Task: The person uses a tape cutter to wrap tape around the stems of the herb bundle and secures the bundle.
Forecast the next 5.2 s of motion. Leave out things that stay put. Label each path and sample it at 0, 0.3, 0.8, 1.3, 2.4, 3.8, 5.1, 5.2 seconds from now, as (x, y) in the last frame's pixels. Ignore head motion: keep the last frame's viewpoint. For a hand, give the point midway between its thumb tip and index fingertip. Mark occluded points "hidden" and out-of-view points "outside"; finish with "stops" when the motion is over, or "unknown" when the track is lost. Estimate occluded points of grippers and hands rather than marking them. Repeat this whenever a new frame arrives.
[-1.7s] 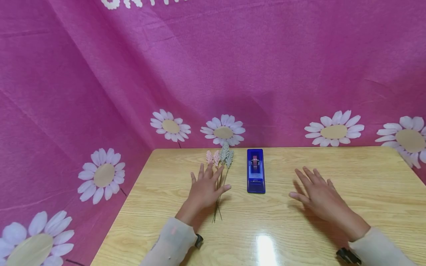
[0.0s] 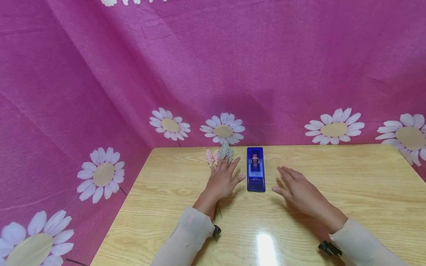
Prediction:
left hand: (243, 164) (245, 163) (249, 161) (252, 160) stops
right hand: (275, 174) (271, 173) (263, 170) (259, 168) (254, 172) (254, 169) (255, 174) (255, 175)

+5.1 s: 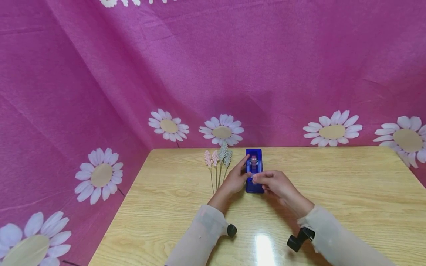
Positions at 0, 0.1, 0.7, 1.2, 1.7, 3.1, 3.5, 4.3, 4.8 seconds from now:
strip of clear tape: (254, 173) (254, 173) (254, 176) (254, 180) (254, 184) (254, 191) stops
left hand: (251, 161) (251, 160) (251, 161) (251, 161) (251, 161) (251, 161) (251, 161) (249, 160) (241, 159)
right hand: (254, 176) (254, 176) (254, 179) (254, 183) (254, 188) (254, 200) stops

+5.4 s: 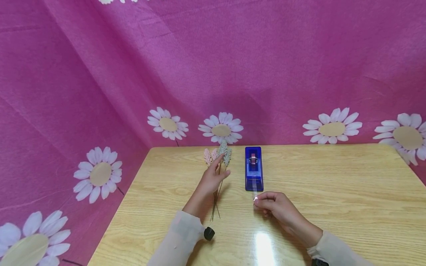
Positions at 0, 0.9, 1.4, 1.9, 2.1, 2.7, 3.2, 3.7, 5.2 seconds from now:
strip of clear tape: (255, 191) (255, 191) (255, 191) (255, 191) (255, 191) (255, 192) (255, 191) (255, 191) (256, 181)
left hand: (229, 160) (218, 173) (221, 178) (220, 180) (219, 180) (218, 177) (215, 173) (212, 173) (203, 182)
right hand: (254, 199) (254, 199) (255, 199) (255, 200) (255, 200) (255, 200) (255, 199) (255, 198) (255, 186)

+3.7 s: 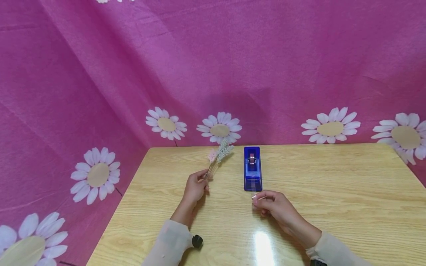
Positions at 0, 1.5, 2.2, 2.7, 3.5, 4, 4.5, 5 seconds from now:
bunch of pink and green artificial herb sprigs: (214, 165) (218, 169) (223, 188) (230, 197) (256, 194) (273, 195) (285, 194) (288, 195)
strip of clear tape: (254, 191) (255, 182) (256, 175) (256, 173) (253, 172) (252, 176) (252, 184) (254, 190)
left hand: (211, 173) (202, 182) (199, 192) (205, 196) (234, 193) (246, 192) (251, 193) (253, 195)
right hand: (253, 199) (254, 186) (258, 173) (257, 170) (254, 171) (253, 174) (253, 184) (255, 191)

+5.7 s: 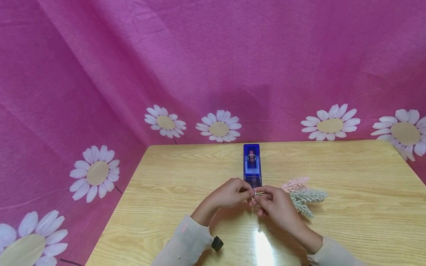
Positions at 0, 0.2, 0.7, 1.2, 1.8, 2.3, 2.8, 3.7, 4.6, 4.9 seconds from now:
right hand: (255, 191) (255, 191) (254, 191) (258, 189) (260, 173) (260, 195) (264, 196) (262, 196) (258, 193) (259, 192)

